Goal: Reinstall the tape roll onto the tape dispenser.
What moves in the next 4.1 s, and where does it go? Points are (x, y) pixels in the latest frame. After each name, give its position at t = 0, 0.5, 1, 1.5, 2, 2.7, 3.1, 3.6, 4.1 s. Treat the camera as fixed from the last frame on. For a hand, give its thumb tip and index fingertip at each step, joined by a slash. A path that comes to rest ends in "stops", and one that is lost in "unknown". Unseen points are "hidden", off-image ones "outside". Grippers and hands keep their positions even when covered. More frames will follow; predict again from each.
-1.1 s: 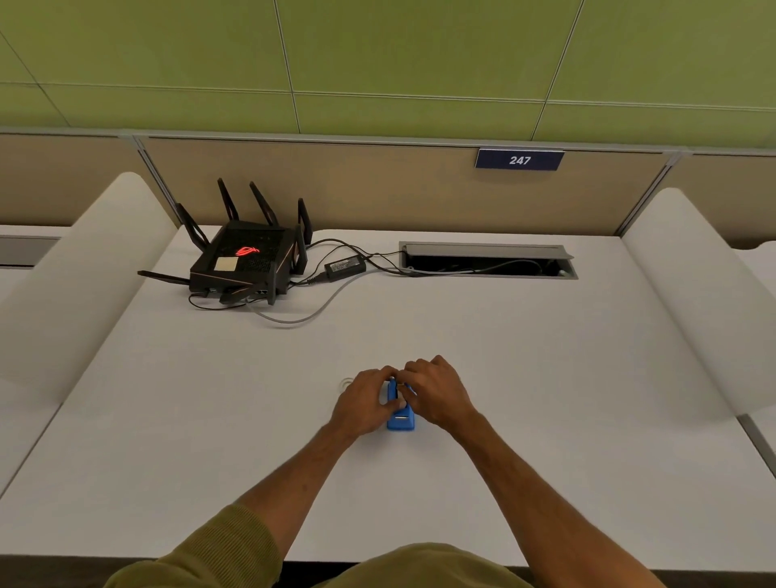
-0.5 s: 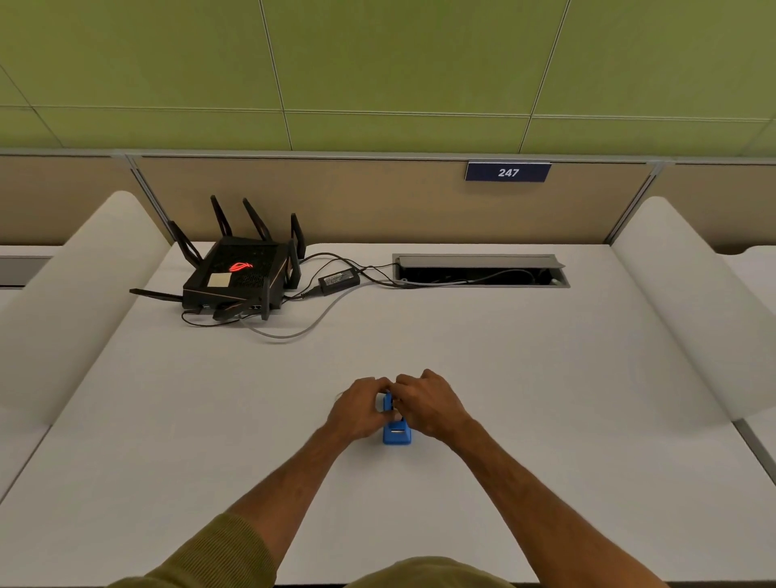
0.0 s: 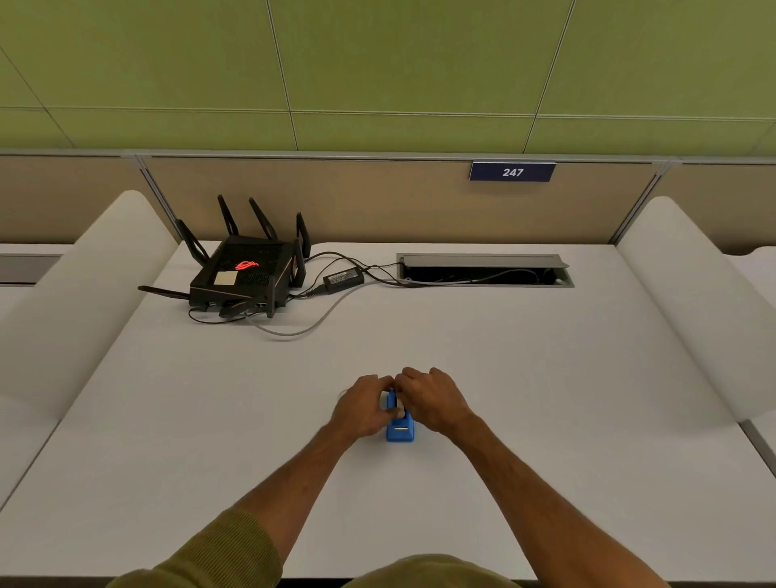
left hand: (405, 408)/(396, 386) (407, 410)/(395, 389) (402, 401)/(394, 385) (403, 401)/(397, 386) (399, 404)/(397, 388) (400, 431)/(391, 385) stops
right hand: (402, 392)/(400, 383) (399, 395)/(398, 387) (402, 394)/(399, 382) (417, 385)/(413, 409) (396, 394)/(396, 414) (400, 419)/(398, 420) (400, 432)/(399, 434) (401, 441)/(401, 444) (405, 435)/(403, 442)

